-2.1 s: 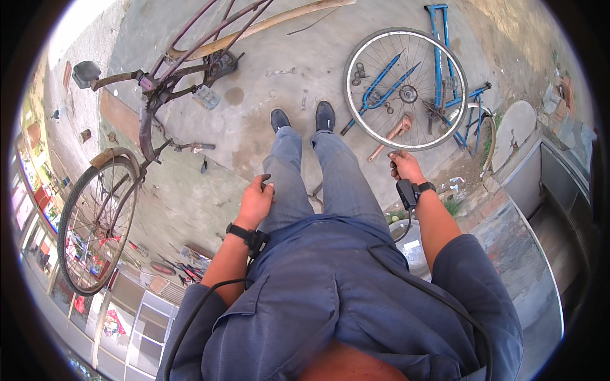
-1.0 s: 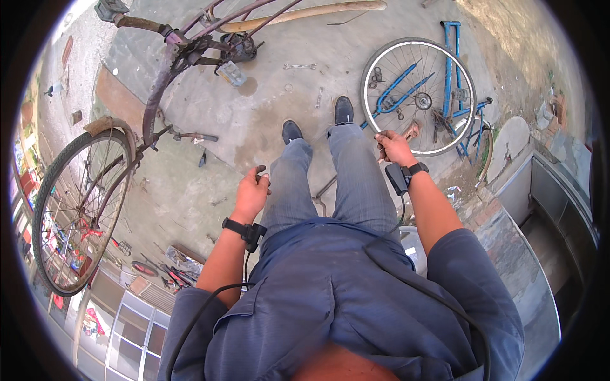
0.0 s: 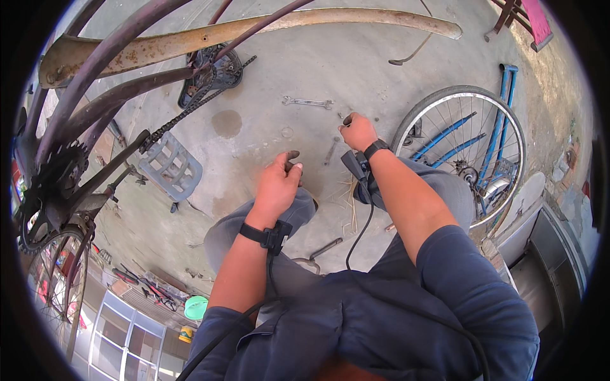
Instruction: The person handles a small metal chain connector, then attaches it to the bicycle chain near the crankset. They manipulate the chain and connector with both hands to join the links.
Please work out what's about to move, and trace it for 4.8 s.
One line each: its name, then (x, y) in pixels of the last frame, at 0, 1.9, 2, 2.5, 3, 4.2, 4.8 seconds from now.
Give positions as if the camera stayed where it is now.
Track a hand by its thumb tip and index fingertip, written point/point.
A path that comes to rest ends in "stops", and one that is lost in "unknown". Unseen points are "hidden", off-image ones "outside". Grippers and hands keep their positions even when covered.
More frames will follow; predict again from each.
dark bicycle chain: (193, 107) (193, 107) (193, 107) (200, 90) (204, 87) (281, 42) (279, 58)
small metal connector bolt: (342, 119) (278, 87) (270, 99) (262, 110) (263, 106) hidden (317, 58)
crank with pale blue pedal: (172, 167) (172, 167) (172, 167) (172, 167) (172, 167) (209, 126) (204, 128)
left hand: (299, 166)/(298, 156) (272, 91)/(277, 91) (265, 97)/(272, 97) (257, 111)/(263, 111) (258, 107)/(263, 106) (267, 86)/(264, 71) (311, 55)/(317, 48)
right hand: (341, 128)/(347, 125) (278, 69)/(278, 68) (259, 57)/(261, 50) (234, 53)/(234, 49) (254, 37)/(256, 34) outside (355, 13)/(358, 8)

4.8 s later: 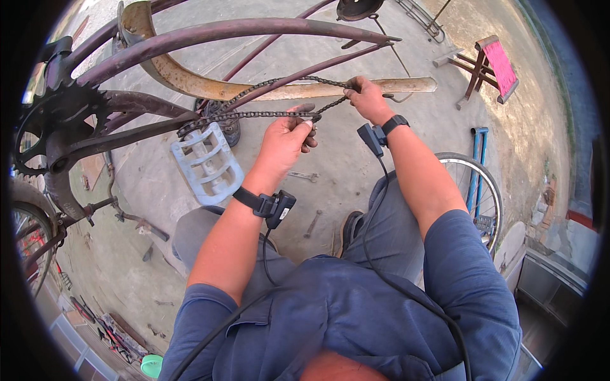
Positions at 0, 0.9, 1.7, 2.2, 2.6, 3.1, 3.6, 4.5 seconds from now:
dark bicycle chain: (286, 113) (271, 121) (262, 112) (285, 104) (314, 68) (309, 59) (307, 70) (294, 73)
small metal connector bolt: (312, 125) (306, 135) (304, 135) (303, 135) (298, 138) (298, 141) (294, 144) hidden
crank with pale blue pedal: (208, 164) (208, 164) (208, 164) (208, 164) (218, 156) (227, 150) stops
left hand: (307, 121)/(312, 116) (303, 132)/(303, 118) (320, 134)/(321, 117) (301, 132)/(301, 118) (296, 134)/(297, 121) (296, 137)/(297, 125) (291, 141)/(293, 128) (241, 133)/(239, 128)
right hand: (345, 90)/(348, 86) (346, 83)/(348, 79) (309, 132)/(305, 126) (358, 95)/(360, 88) (393, 54)/(400, 48) (402, 38)/(407, 32) (401, 38)/(393, 38) (298, 94)/(296, 97)

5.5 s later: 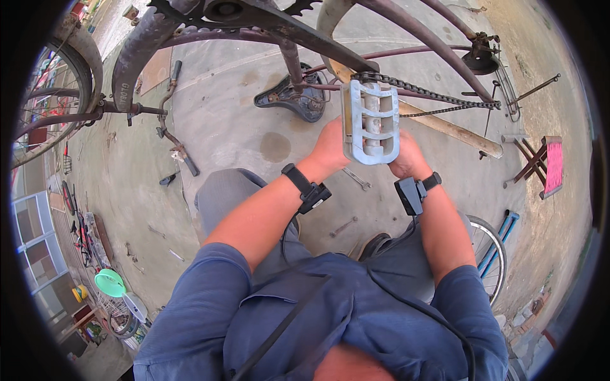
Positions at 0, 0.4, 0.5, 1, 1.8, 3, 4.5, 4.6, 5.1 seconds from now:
small metal connector bolt: hidden (371, 126) (370, 120) (358, 113) (349, 102) (347, 102) (313, 83) hidden hidden
left hand: (370, 143)/(369, 129) (366, 125)/(366, 126) (365, 120)/(365, 126) (350, 110)/(348, 115) (345, 98)/(347, 106) (342, 96)/(346, 105) (322, 84)/(323, 84) (320, 83)/(319, 84) (316, 73)/(315, 73)
right hand: (377, 126)/(369, 125) (379, 133)/(375, 122) (377, 129)/(376, 119) (361, 110)/(358, 112) (349, 105)/(349, 102) (353, 106)/(354, 103) (371, 134)/(370, 120) (377, 137)/(378, 128) (381, 144)/(380, 136)

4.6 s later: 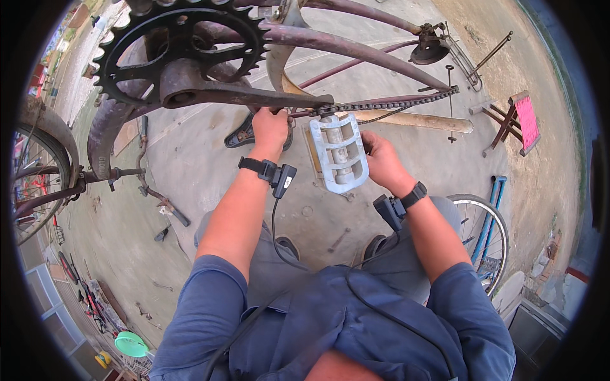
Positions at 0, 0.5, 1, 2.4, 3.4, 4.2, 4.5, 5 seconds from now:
rusty rear fender: (372, 116) (372, 116) (372, 116) (372, 116) (372, 116) (345, 106) (336, 103) (330, 102)
left hand: (283, 113)/(282, 113) (277, 103)/(275, 102) (275, 102)/(272, 98) (279, 100)/(275, 98) (277, 102)/(275, 102) stops
right hand: (348, 152)/(346, 143) (353, 158)/(350, 151) (359, 155)/(357, 149) (361, 153)/(358, 145) (328, 126)/(329, 124) (336, 109)/(335, 111) (339, 101)/(338, 106) (343, 106)/(340, 112)

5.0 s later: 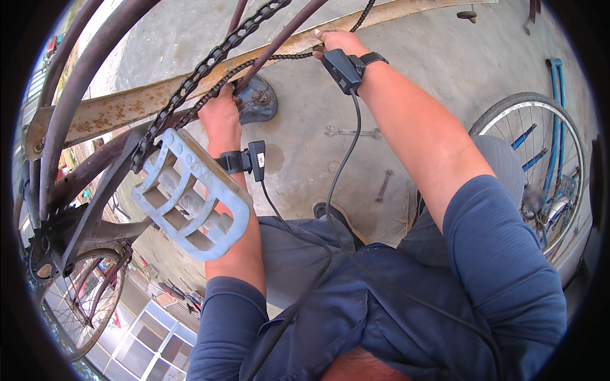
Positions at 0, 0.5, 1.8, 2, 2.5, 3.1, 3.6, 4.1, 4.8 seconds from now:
rusty rear fender: (224, 71) (218, 71) (215, 75) (226, 73) (244, 64) (235, 58) (386, 16) stops
left hand: (229, 81)/(229, 83) (227, 81)/(229, 82) (232, 82)/(230, 83) (230, 80)/(233, 82) (245, 75)/(246, 82) (241, 69)/(243, 72) (249, 69)/(240, 69) stops
right hand: (315, 31)/(318, 39) (311, 34)/(318, 42) (310, 40)/(316, 44) (311, 41)/(316, 46) (273, 76)/(276, 72) (244, 53)/(242, 46) (252, 56)/(255, 44) (255, 59)/(253, 48) (256, 56)/(260, 47)

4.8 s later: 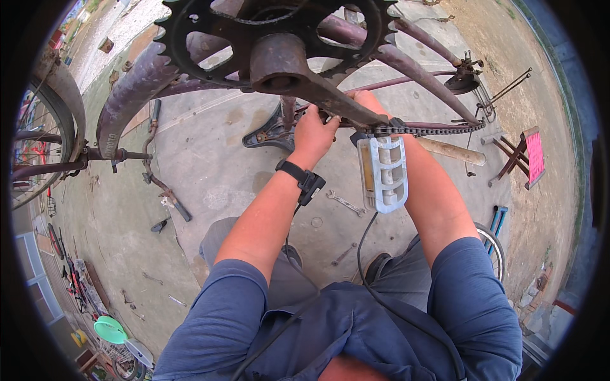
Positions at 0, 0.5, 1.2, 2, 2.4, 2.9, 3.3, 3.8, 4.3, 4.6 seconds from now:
rusty rear fender: (426, 145) (427, 145) (427, 147) (429, 146) (429, 143) (326, 94) (326, 103) (322, 102) stops

